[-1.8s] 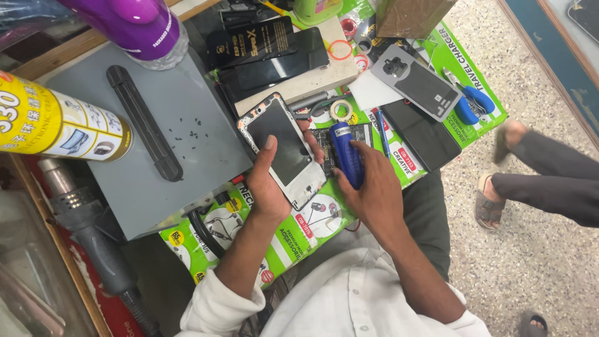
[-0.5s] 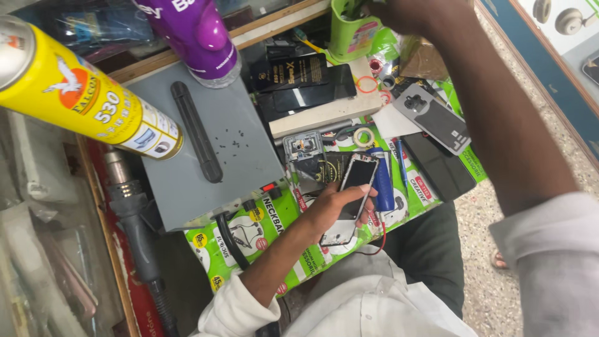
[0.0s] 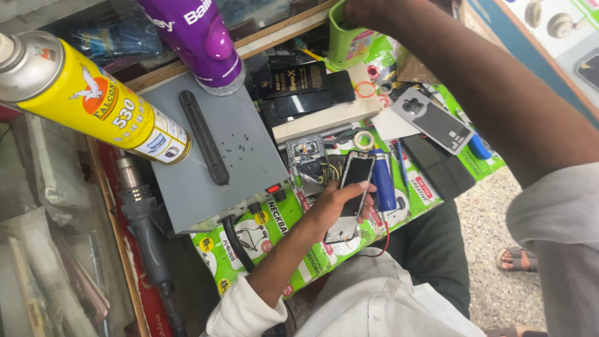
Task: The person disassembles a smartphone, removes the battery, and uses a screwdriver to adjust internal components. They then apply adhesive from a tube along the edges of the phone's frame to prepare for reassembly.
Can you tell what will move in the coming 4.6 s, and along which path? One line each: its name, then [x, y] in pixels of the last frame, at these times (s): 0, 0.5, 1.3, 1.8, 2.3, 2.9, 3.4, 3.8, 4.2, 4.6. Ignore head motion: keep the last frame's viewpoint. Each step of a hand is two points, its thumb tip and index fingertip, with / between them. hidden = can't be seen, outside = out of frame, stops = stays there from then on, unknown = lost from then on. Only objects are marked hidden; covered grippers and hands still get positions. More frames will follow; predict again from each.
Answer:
opened smartphone frame: [350, 198] [344, 194] [343, 190] [344, 187] [342, 187] [345, 187] [349, 187] [351, 189] stops
black adhesive tube with blue nozzle: hidden [447, 1] [448, 188] [486, 330] hidden hidden hidden hidden [476, 335] [501, 326]
left hand: [363, 185]/[372, 193] [356, 180]/[366, 183] [354, 178]/[362, 177] [339, 168]/[367, 173] [338, 164]/[364, 169] [340, 163]/[368, 170] [349, 170]/[375, 172] [349, 171]/[377, 175] [350, 176]/[382, 178] [355, 186]/[383, 182]
right hand: [351, 17]/[355, 11] [467, 15]/outside [475, 207]/[458, 178] [543, 335]/[485, 312] [532, 336]/outside outside outside outside outside outside

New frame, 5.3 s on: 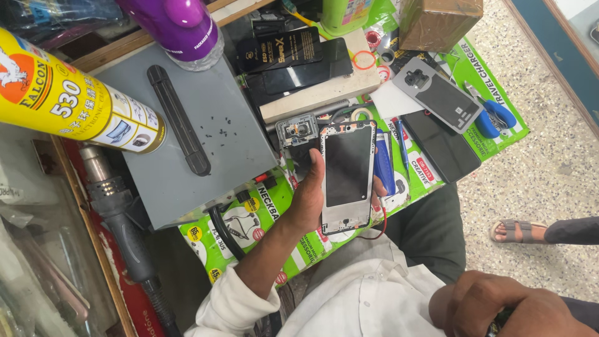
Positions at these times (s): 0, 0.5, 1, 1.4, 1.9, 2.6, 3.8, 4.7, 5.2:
opened smartphone frame: [347, 177] [348, 178] [352, 179] [350, 180] [347, 179] [347, 176] [334, 169] [330, 168] [323, 165]
black adhesive tube with blue nozzle: [499, 322] [491, 323] [490, 319] [494, 315] hidden hidden hidden [487, 155] [463, 153]
left hand: [309, 152]/[373, 163] [309, 153]/[372, 161] [314, 158]/[373, 162] [313, 157]/[372, 157] [308, 154]/[369, 160] [307, 151]/[371, 160] [299, 140]/[355, 143] [296, 139]/[342, 126] [285, 138]/[331, 122]
right hand: [540, 329]/outside [494, 308]/[501, 321] [529, 331]/outside outside outside outside [564, 329]/outside [454, 154]/[470, 147] [464, 158]/[455, 134]

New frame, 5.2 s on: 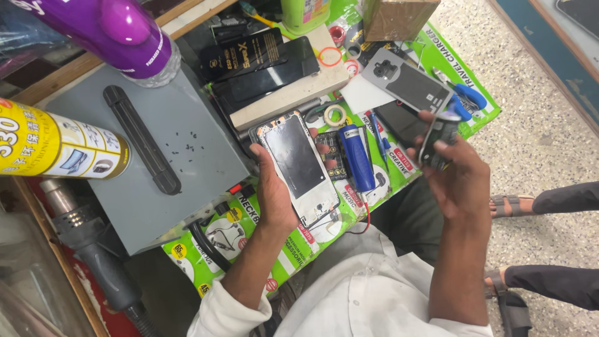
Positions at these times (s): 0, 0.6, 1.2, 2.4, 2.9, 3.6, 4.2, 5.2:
opened smartphone frame: [298, 168] [299, 172] [299, 171] [302, 164] [300, 163] [299, 172] [297, 178] [301, 181]
black adhesive tube with blue nozzle: [438, 140] [412, 143] [410, 135] [509, 144] [507, 139] [457, 133] [328, 174] [327, 178]
left hand: [255, 146]/[301, 124] [256, 148]/[305, 127] [256, 147]/[303, 126] [262, 143]/[303, 121] [262, 141]/[301, 119] [252, 154]/[298, 125] [248, 169]/[277, 139] [250, 183]/[305, 142]
right hand: [439, 146]/[429, 121] [420, 144]/[415, 125] [428, 135]/[414, 125] [524, 144]/[520, 143] [518, 135]/[522, 137] [472, 140]/[458, 130] [340, 180]/[339, 164] [335, 183]/[341, 170]

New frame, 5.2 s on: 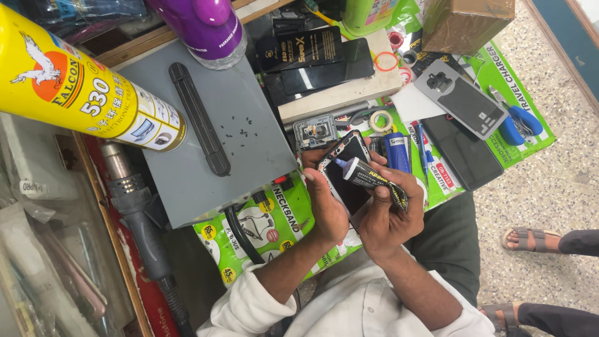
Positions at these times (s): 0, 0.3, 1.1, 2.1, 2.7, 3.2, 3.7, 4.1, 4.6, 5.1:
opened smartphone frame: [350, 180] [351, 179] [352, 179] [352, 179] [353, 179] [352, 179] [351, 179] [351, 179] [355, 184] [355, 202]
black adhesive tube with blue nozzle: [373, 181] [374, 181] [374, 183] [370, 185] [369, 185] [369, 185] [369, 186] [368, 186] [372, 190] [396, 171]
left hand: [302, 174]/[357, 142] [302, 172]/[357, 144] [307, 175]/[350, 148] [309, 174]/[343, 148] [309, 172]/[344, 149] [311, 171]/[345, 149] [311, 171]/[344, 148] [311, 170]/[343, 147] [318, 166]/[348, 144] [341, 149]/[381, 146]
right hand: [382, 186]/[388, 174] [382, 186]/[390, 174] [382, 187]/[389, 176] [379, 190]/[384, 179] [380, 190]/[386, 180] [378, 192]/[384, 181] [380, 192]/[384, 181] [378, 193]/[383, 182] [381, 195]/[387, 183] [403, 176]/[406, 166]

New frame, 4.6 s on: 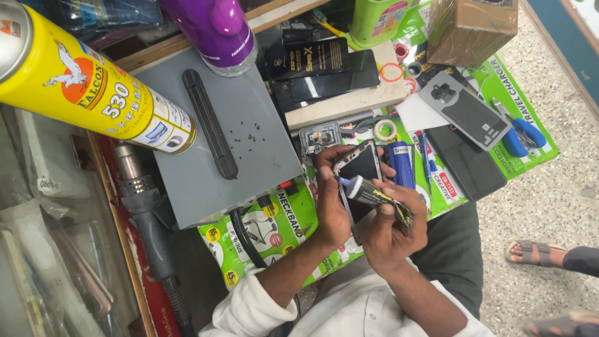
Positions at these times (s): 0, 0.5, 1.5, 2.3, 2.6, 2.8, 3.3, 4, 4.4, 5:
opened smartphone frame: [360, 190] [360, 208] stops
black adhesive tube with blue nozzle: [376, 197] [400, 179] [392, 173] stops
left hand: [324, 171]/[353, 152] [346, 156]/[386, 153] [345, 162]/[386, 150] [346, 162]/[385, 149] [346, 163]/[386, 150] [347, 164]/[386, 150] [347, 162]/[386, 150] [345, 167]/[386, 145] stops
right hand: [385, 201]/[392, 190] [407, 183]/[410, 174] [398, 174]/[402, 168] [398, 173]/[401, 166] [399, 174]/[403, 168] stops

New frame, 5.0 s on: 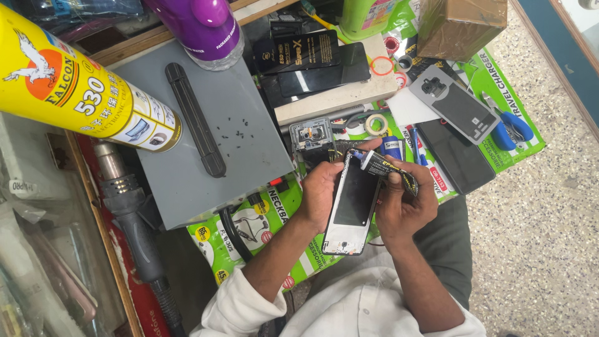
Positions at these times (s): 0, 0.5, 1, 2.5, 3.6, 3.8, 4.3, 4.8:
black adhesive tube with blue nozzle: [388, 169] [389, 171] [388, 172] [384, 177] stops
left hand: [339, 163]/[379, 140] [340, 162]/[380, 139] [334, 164]/[378, 136] [313, 136]/[375, 134] stops
right hand: [394, 171]/[399, 165] [395, 170]/[399, 165] [394, 172]/[398, 167] [391, 177]/[394, 171] stops

